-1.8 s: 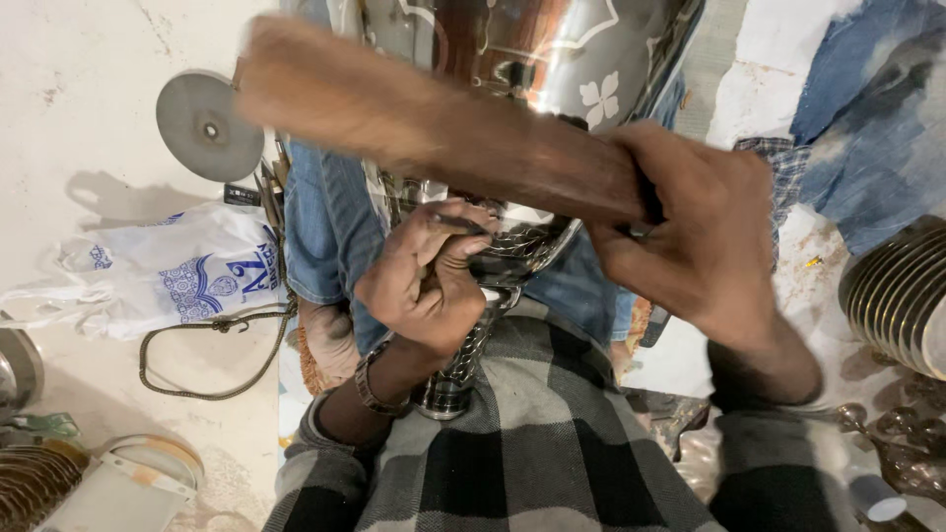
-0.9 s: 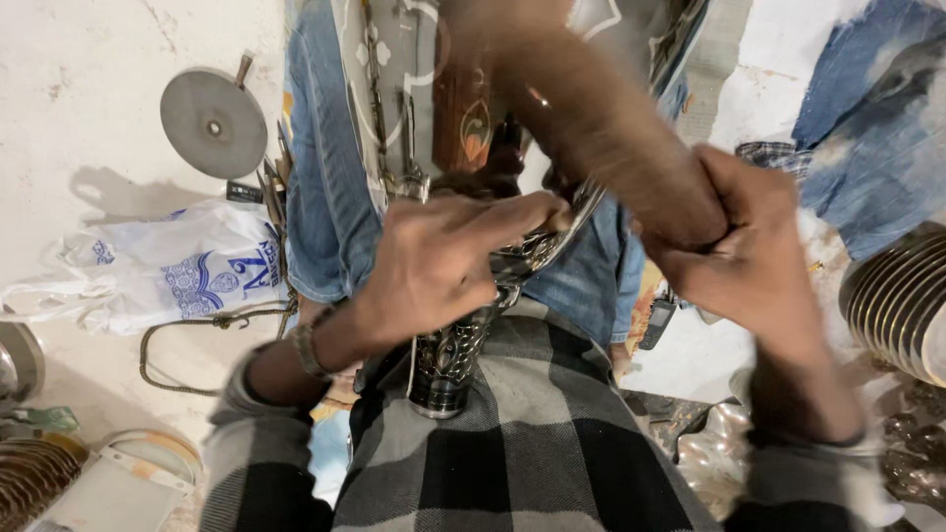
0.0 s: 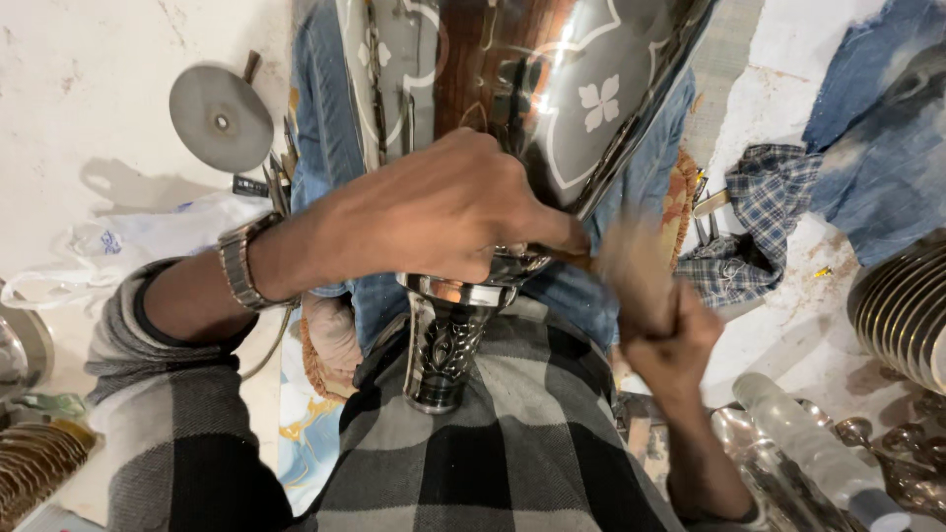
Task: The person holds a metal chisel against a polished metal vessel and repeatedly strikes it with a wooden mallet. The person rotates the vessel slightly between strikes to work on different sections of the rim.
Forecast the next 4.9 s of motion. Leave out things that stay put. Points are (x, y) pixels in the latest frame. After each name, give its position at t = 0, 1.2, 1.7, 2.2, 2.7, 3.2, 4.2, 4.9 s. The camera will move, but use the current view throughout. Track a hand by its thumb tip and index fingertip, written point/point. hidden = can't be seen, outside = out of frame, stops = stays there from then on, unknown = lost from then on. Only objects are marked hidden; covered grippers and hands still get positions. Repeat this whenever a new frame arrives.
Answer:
wooden mallet stick: (639, 273) (528, 178) (479, 192) (488, 166) (568, 123) (682, 197) (629, 174) (449, 118)
small metal chisel: (569, 257) hidden hidden hidden (546, 188) (582, 230) hidden (490, 202)
left hand: (537, 216)/(589, 247) (476, 243)/(478, 195) (469, 233)/(470, 212) (479, 223)/(481, 189) (496, 243)/(527, 183) (507, 199)/(597, 203) (470, 215)/(520, 174) (471, 213)/(473, 185)
right hand: (629, 300)/(646, 309) (702, 229)/(718, 190) (680, 211)/(689, 180) (675, 182)/(680, 144) (684, 206)/(693, 168) (611, 288)/(625, 276) (727, 239)/(731, 221) (667, 192)/(680, 147)

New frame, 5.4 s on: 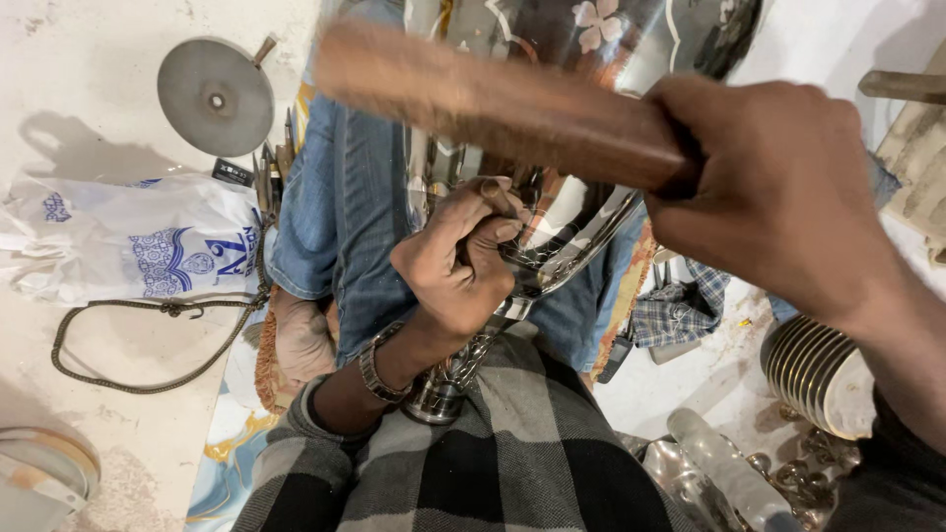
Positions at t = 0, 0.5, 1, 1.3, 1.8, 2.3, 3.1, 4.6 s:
wooden mallet stick: (506, 108) (530, 168) (645, 124) (655, 199) (634, 124) (510, 110) (735, 118) (655, 307)
small metal chisel: (503, 202) (538, 199) (572, 196) (581, 221) (541, 189) (517, 189) (567, 186) (589, 270)
left hand: (485, 212)/(494, 175) (493, 212)/(511, 181) (503, 208)/(565, 176) (500, 210)/(587, 197) (500, 209)/(536, 177) (492, 212)/(511, 171) (529, 201)/(576, 173) (539, 214)/(609, 254)
right hand: (665, 192)/(667, 149) (694, 198)/(696, 152) (681, 254)/(685, 234) (639, 286)/(656, 278) (721, 234)/(728, 212) (659, 183)/(671, 160) (604, 246)/(627, 245) (620, 336)/(635, 341)

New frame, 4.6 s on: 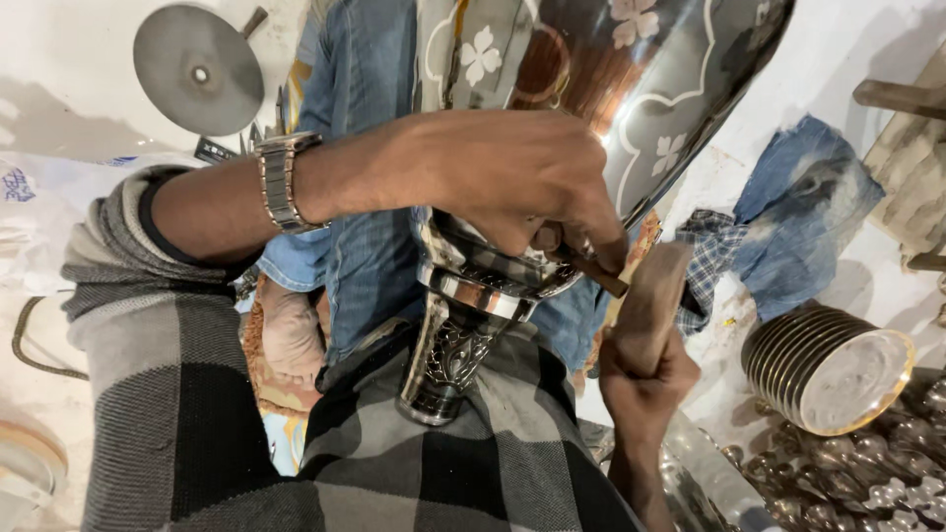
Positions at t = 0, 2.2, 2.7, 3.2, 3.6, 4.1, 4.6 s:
wooden mallet stick: (650, 307) (767, 175) (664, 194) (637, 216) (752, 195) (561, 117) (466, 61)
small metal chisel: (594, 272) hidden hidden hidden (437, 176) (485, 184) (497, 191)
polished engraved metal vessel: (565, 111) (567, 142) (560, 159) (547, 157) (544, 120) stops
right hand: (615, 335)/(629, 340) (665, 187)/(678, 188) (603, 198)/(588, 185) (592, 231)/(587, 216) (647, 256)/(670, 236) (643, 221)/(665, 177) (599, 149)/(580, 61)

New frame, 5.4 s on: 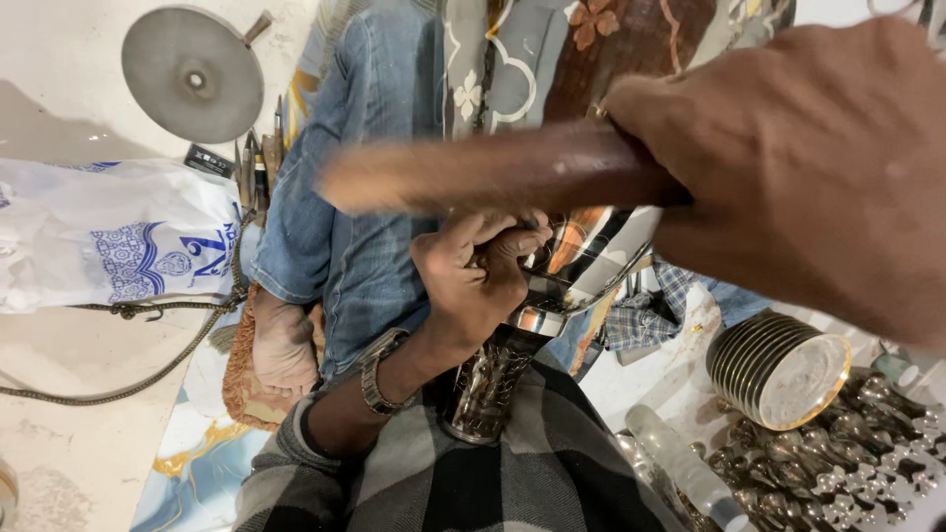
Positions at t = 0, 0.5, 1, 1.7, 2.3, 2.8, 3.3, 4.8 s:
wooden mallet stick: (503, 170) (495, 75) (619, 205) (666, 317) (838, 181) (729, 259) (709, 251) (608, 208)
small metal chisel: (528, 222) (541, 224) (563, 251) (594, 289) (554, 228) (578, 252) (582, 215) hidden
left hand: (520, 218)/(528, 209) (521, 222)/(537, 198) (534, 254)/(562, 209) (586, 264)/(635, 293) (531, 241)/(557, 199) (520, 249)/(576, 234) (532, 216)/(588, 204) (509, 239)/(546, 219)
right hand: (678, 192)/(666, 155) (663, 194)/(675, 173) (723, 270)/(736, 252) (664, 343)/(681, 338) (713, 267)/(733, 252) (715, 310)/(705, 274) (651, 324)/(664, 313) (693, 280)/(698, 266)

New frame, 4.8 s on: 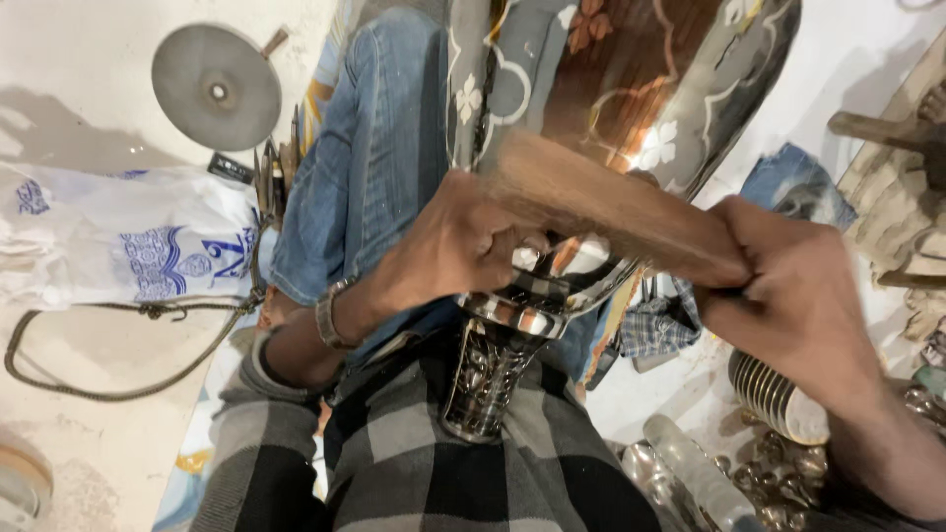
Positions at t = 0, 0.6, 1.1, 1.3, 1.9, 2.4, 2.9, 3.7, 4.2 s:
wooden mallet stick: (618, 210) (534, 145) (430, 134) (461, 157) (498, 75) (841, 149) (639, 283) (606, 259) (724, 307)
small metal chisel: hidden (520, 213) (494, 225) (500, 226) (518, 219) (484, 186) (632, 229) (615, 251) (607, 253)
left hand: (518, 242)/(554, 221) (508, 222)/(530, 207) (502, 236)/(501, 221) (505, 227)/(515, 232) (507, 236)/(523, 205) (505, 211)/(500, 163) (555, 232)/(624, 202) (570, 232)/(638, 230) (555, 218)/(617, 230)
right hand: (706, 282)/(711, 268) (705, 203)/(699, 169) (627, 183)/(641, 149) (631, 168)/(646, 142) (676, 196)/(679, 175) (708, 202)/(767, 191) (561, 320)/(582, 305) (555, 315)/(578, 311) (605, 337)/(619, 333)

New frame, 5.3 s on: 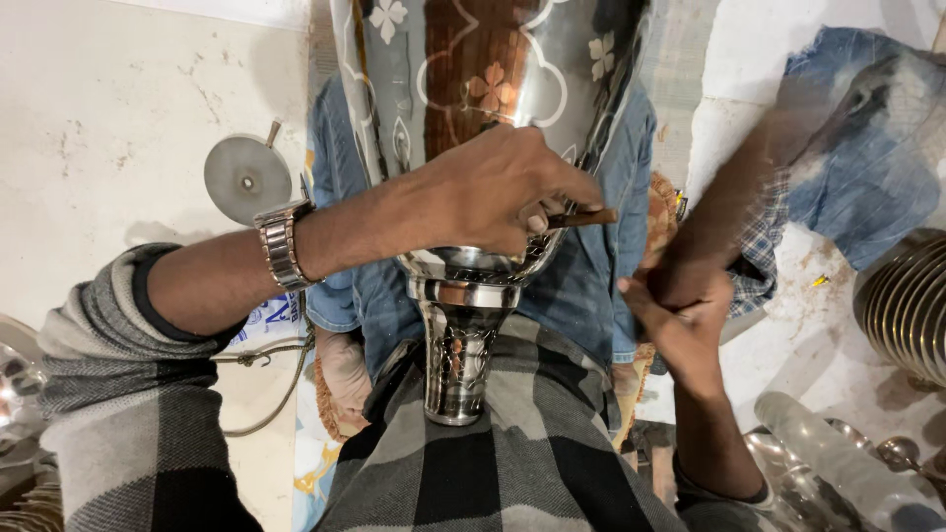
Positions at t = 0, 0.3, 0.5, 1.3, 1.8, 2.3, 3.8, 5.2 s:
wooden mallet stick: (732, 199) (644, 212) (644, 208) (674, 257) (795, 311) (694, 324) (720, 359) (685, 231)
small metal chisel: (581, 219) (577, 220) (582, 223) (584, 244) (586, 259) (587, 275) (585, 288) (519, 195)
left hand: (516, 206)/(582, 196) (516, 201)/(592, 196) (514, 204)/(590, 198) (536, 210)/(607, 226) (554, 234)/(616, 239) (552, 240)/(596, 271) (556, 245)/(567, 260) (519, 221)/(526, 184)
right hand: (628, 286)/(641, 275) (638, 293)/(650, 281) (635, 289)/(647, 275) (633, 307)/(652, 302) (621, 321)/(641, 310) (618, 326)/(630, 327) (636, 333)/(644, 342) (598, 298)/(624, 284)

